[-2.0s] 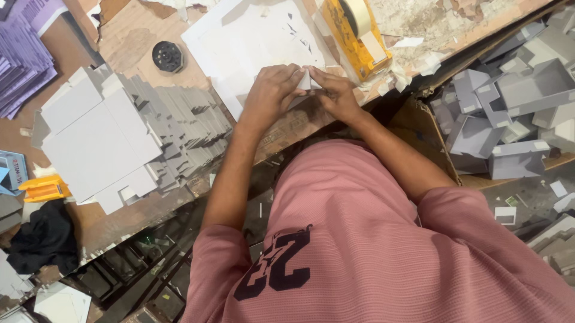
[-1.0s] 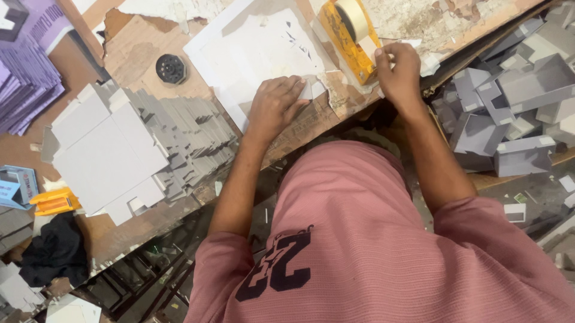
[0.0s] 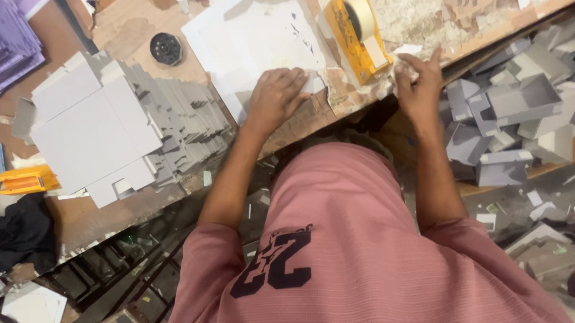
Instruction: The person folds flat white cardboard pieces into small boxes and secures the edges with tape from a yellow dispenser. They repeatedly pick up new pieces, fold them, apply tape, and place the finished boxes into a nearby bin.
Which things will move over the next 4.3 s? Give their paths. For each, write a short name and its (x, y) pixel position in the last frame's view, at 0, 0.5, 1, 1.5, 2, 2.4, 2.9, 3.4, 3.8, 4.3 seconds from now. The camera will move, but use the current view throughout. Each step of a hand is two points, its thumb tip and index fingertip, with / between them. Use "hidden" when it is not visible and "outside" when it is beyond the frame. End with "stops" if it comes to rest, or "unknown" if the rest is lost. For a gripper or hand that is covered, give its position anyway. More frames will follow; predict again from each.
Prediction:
white cardboard box: (306, 84) (310, 83) (308, 81) (311, 87) (306, 88) (314, 91) (323, 80) (321, 72) (303, 95) (306, 91)
left hand: (309, 98)/(305, 75) (310, 96)/(308, 73) (309, 97)/(308, 74) (308, 99)/(306, 79) (311, 99)/(308, 73) (315, 103)/(312, 75) (318, 102)/(316, 63) (309, 92)/(301, 61) (296, 72)/(276, 84) (283, 69)/(270, 87)
right hand: (397, 70)/(402, 57) (389, 60)/(386, 73) (422, 69)/(425, 67) (318, 83)/(329, 87) (311, 81)/(318, 82) (322, 81)/(333, 79) (328, 66)/(326, 48) (329, 66)/(328, 52) (320, 98)/(313, 88) (323, 100)/(320, 100)

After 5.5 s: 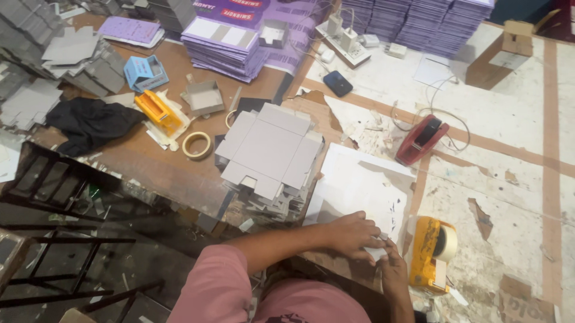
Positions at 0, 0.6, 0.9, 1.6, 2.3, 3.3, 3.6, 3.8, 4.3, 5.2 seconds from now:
white cardboard box: (377, 251) (378, 250) (379, 252) (377, 256) (376, 256) (379, 264) (442, 306) outside outside hidden
white cardboard box blank: (269, 150) (269, 150) (269, 150) (269, 150) (269, 150) (269, 150) (269, 150) (269, 150) (269, 150) (280, 144)
left hand: (371, 268)/(384, 248) (373, 259)/(385, 241) (375, 262)/(384, 244) (377, 269)/(385, 248) (376, 267)/(387, 247) (377, 278)/(389, 262) (399, 295)/(418, 279) (397, 297)/(414, 283) (380, 295)/(394, 283) (257, 121)/(250, 128)
right hand: (383, 253)/(378, 243) (404, 262)/(422, 252) (393, 264)/(410, 255) (382, 265)/(401, 258) (376, 257)/(384, 257) (381, 272)/(383, 266) outside outside outside (303, 165)/(320, 149)

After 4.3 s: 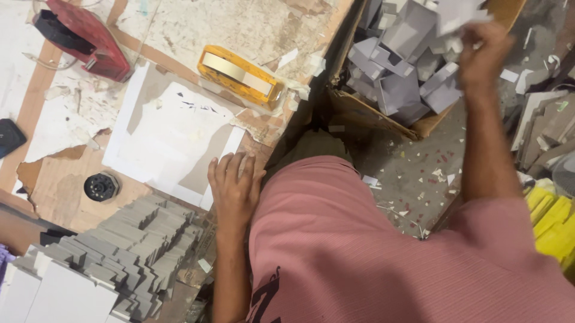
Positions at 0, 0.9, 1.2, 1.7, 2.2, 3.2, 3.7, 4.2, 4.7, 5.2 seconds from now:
white cardboard box blank: (58, 303) (44, 289) (24, 304) (122, 187) (185, 124) (190, 136) (187, 137) (188, 139) stops
left hand: (262, 172)/(252, 155) outside outside (186, 267)/(165, 255) (174, 153)/(145, 126) (196, 145)/(169, 121) (198, 143)/(174, 120) (198, 144)/(174, 123) stops
right hand: (465, 39)/(466, 31) (62, 299)/(39, 254) (49, 294)/(37, 235) (168, 203)/(165, 169) (215, 121)/(193, 111) (189, 134)/(181, 115) (236, 95)/(233, 73) (250, 66)/(256, 71) (273, 82)/(278, 86) (264, 77)/(280, 23)

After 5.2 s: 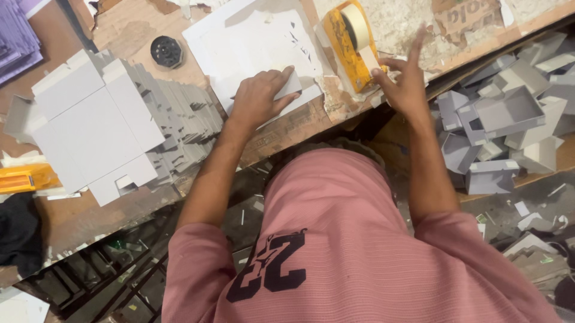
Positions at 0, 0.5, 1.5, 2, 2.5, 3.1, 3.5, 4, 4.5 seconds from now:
white cardboard box blank: (285, 87) (283, 88) (284, 89) (281, 93) (279, 94) (280, 89) (279, 89) (259, 83) (273, 102)
left hand: (298, 97)/(290, 66) (297, 98)/(289, 66) (298, 100)/(290, 69) (293, 101)/(286, 71) (292, 102)/(284, 73) (291, 100)/(280, 70) (291, 97)/(281, 62) (275, 87)/(240, 62) (279, 91)/(264, 65)
right hand: (380, 72)/(433, 34) (379, 76)/(415, 53) (311, 84)/(328, 33) (298, 83)/(285, 26) (295, 91)/(283, 28) (294, 86)/(301, 46) (284, 81)/(296, 48) (292, 142)/(317, 74) (299, 108)/(311, 73)

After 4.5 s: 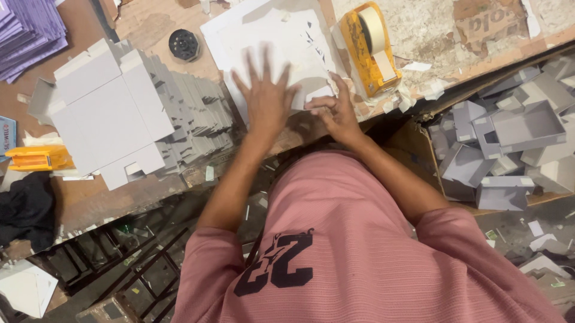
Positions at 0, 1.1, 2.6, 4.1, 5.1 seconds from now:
left hand: (299, 90)/(287, 63) (305, 115)/(302, 87) stops
right hand: (316, 108)/(332, 75) (306, 103)/(302, 62) (307, 102)/(309, 64) (320, 101)/(320, 101) (307, 101)/(316, 92)

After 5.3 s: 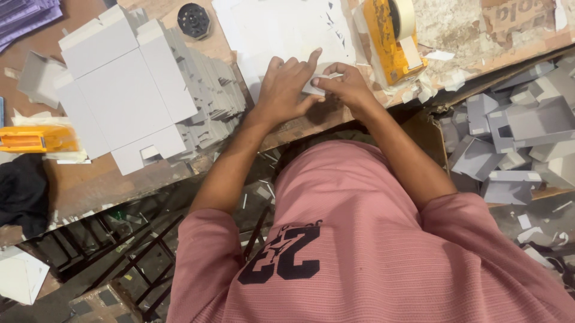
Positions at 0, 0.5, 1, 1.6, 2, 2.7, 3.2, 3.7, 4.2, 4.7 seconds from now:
white cardboard box blank: (314, 86) (315, 82) (301, 65) (319, 68) stops
left hand: (324, 100)/(318, 50) (326, 97)/(320, 64) (314, 111)/(313, 107) (324, 81)/(324, 54) stops
right hand: (319, 83)/(325, 78) (331, 76)/(332, 75) (334, 70)/(342, 38) (329, 79)/(324, 60) (338, 80)/(337, 61) (416, 44)/(416, 50) (414, 70)/(429, 68) (427, 53)/(433, 45) (411, 67)/(411, 74) (431, 74)/(436, 79)

